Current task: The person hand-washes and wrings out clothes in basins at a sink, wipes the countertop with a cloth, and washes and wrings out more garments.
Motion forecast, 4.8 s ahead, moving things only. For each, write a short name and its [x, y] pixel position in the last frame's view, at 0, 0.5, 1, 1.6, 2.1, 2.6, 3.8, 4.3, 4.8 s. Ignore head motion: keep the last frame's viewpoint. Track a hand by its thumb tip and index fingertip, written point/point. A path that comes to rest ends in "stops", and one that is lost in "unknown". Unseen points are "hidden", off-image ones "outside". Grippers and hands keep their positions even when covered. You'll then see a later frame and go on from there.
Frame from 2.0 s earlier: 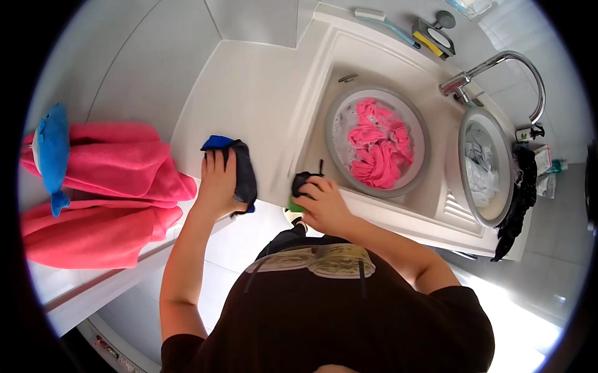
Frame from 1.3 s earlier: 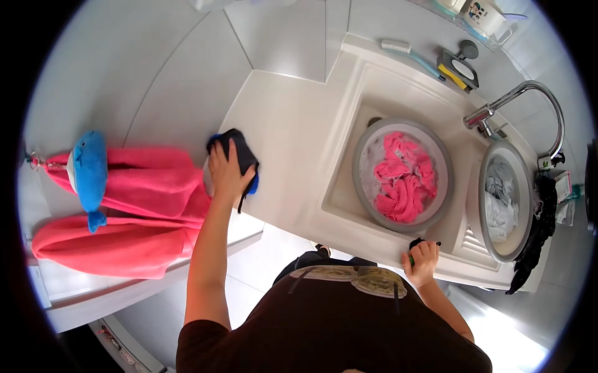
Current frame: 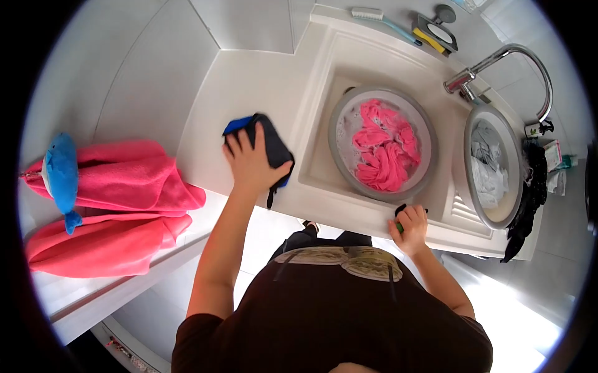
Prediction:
dark grey and blue cloth: [264, 146] [303, 206] [380, 228] [449, 172] [471, 154] [500, 101] stops
green and black cloth: [401, 218] [414, 224] [478, 233] [516, 122] stops
left hand: [285, 164]/[256, 124] [334, 227]/[329, 204] [416, 237]/[423, 227] [532, 198]/[532, 178] [535, 181]/[526, 163] [519, 162]/[511, 158] [471, 121]/[483, 123] [335, 135]/[343, 132] [344, 119]/[352, 111]
right hand: [392, 222]/[402, 223] [430, 238]/[433, 229] [497, 239]/[506, 231] [541, 143]/[544, 134] [533, 178]/[530, 167] [554, 134]/[537, 122] [558, 157]/[549, 149] [495, 125]/[485, 123] [414, 104]/[400, 101]

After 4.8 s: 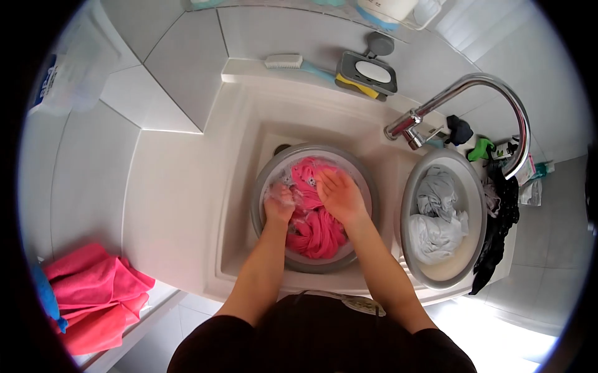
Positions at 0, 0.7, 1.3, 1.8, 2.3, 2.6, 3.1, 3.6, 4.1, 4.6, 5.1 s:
white garment: [436, 236] [436, 236] [436, 236] [426, 243] [430, 236] [414, 230] [420, 227] [422, 227] [419, 222] [437, 207] [435, 226]
left hand: [270, 190]/[276, 182] [269, 117]/[272, 122] [435, 189]/[428, 178] [421, 237]/[440, 203] [423, 202]/[432, 184] [432, 199]/[435, 181] [416, 240]/[415, 216] [433, 242]/[428, 228] [432, 241]/[437, 231] [457, 213]/[460, 203] [462, 232]/[471, 199]
right hand: [341, 170]/[324, 170] [280, 106]/[280, 106] [440, 196]/[444, 189] [426, 234]/[440, 197] [435, 234]/[439, 221] [418, 253]/[417, 225] [438, 230]/[432, 219] [442, 230]/[441, 223] [445, 239]/[446, 229] [479, 213]/[476, 210] [467, 234]/[473, 210]

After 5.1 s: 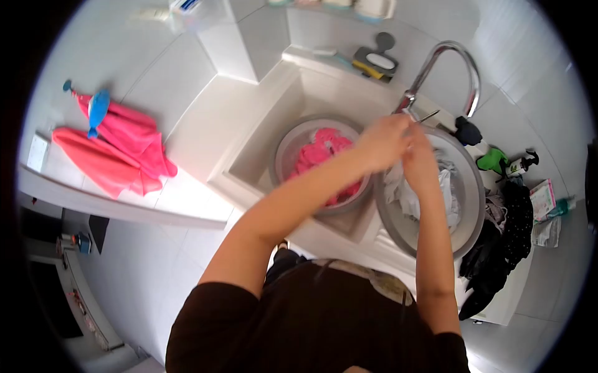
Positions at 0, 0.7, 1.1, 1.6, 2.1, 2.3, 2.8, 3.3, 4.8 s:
left hand: [415, 147]/[422, 118] [208, 146]/[185, 138] [238, 100]/[219, 87] [276, 105]/[267, 84] [254, 134]/[258, 110] [225, 173]/[231, 147] [280, 199]/[277, 171] [256, 131]/[298, 133] [393, 211]/[413, 193]
right hand: [419, 149]/[424, 128] [268, 152]/[273, 139] [268, 143]/[274, 134] [263, 145]/[268, 136] [270, 151]/[277, 141] [272, 157]/[278, 147] [343, 165]/[343, 160] [408, 187]/[400, 185] [417, 232]/[421, 213]

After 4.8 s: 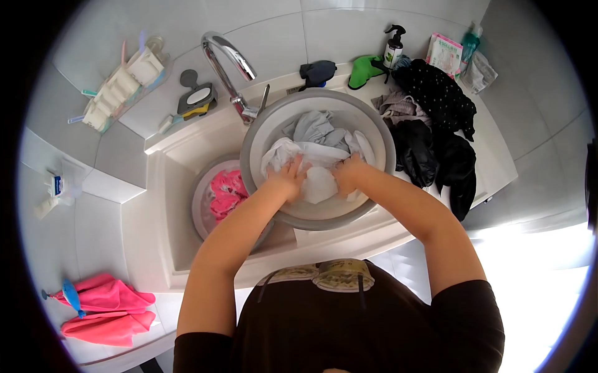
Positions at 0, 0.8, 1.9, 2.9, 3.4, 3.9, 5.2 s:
white garment: [314, 168] [323, 137] [298, 170] [301, 129] [314, 128] [301, 134] [304, 139]
left hand: [301, 198]/[306, 167] [273, 131]/[277, 123] [294, 185]/[296, 159] [318, 155]/[305, 117] [316, 133]/[318, 90] [311, 152]/[297, 121] [311, 134]/[295, 119]
right hand: [340, 193]/[331, 175] [363, 89]/[349, 90] [323, 202]/[305, 173] [304, 115]/[299, 97] [336, 113]/[310, 122] [318, 108]/[301, 108] [301, 115]/[296, 118]

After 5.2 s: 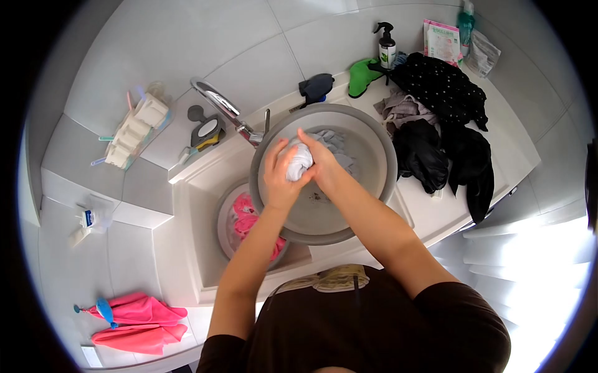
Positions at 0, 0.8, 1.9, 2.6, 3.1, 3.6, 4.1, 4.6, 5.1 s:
white garment: [298, 161] [273, 188] [176, 213] [167, 232] stops
grey garment: [334, 151] [334, 151] [334, 151] [334, 151] [334, 151] [334, 151] [310, 163] [320, 174] [298, 162]
left hand: [299, 157]/[284, 144] [274, 180]/[284, 174] [154, 219]/[165, 211] [153, 238]/[158, 232] [159, 235]/[152, 236] [165, 216]/[161, 211] [310, 172]/[312, 154] [303, 169]/[299, 157] [246, 138]/[248, 143]
right hand: [294, 137]/[292, 140] [271, 186]/[271, 181] [237, 168]/[240, 160] [102, 261]/[106, 291] [81, 256]/[91, 282] [195, 158]/[202, 175] [328, 193]/[313, 164] [325, 175]/[319, 168] [341, 117]/[351, 115]

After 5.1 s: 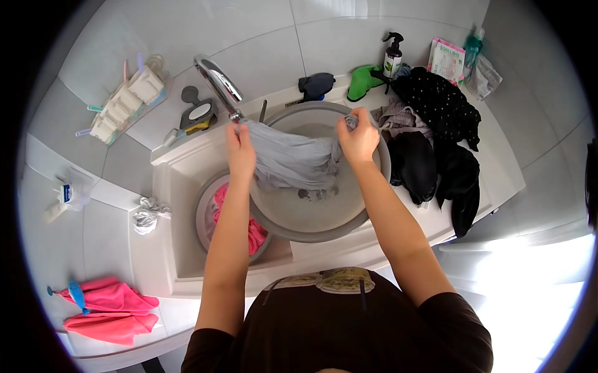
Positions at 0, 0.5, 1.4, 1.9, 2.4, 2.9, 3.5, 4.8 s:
grey garment: [294, 159] [305, 171] [308, 177] [305, 173] [314, 181] [311, 178] [304, 153] [305, 161]
left hand: [242, 127]/[243, 132] [290, 162]/[286, 145] [289, 152]/[283, 147] [272, 135]/[271, 134] [289, 162]/[299, 160] [286, 171]/[284, 148] [269, 131]/[261, 109] [304, 122]/[285, 104]
right hand: [343, 118]/[352, 118] [321, 158]/[313, 145] [326, 147]/[332, 141] [323, 127]/[321, 130] [329, 179]/[321, 151] [328, 170]/[324, 149] [337, 124]/[329, 110] [292, 132]/[293, 128]

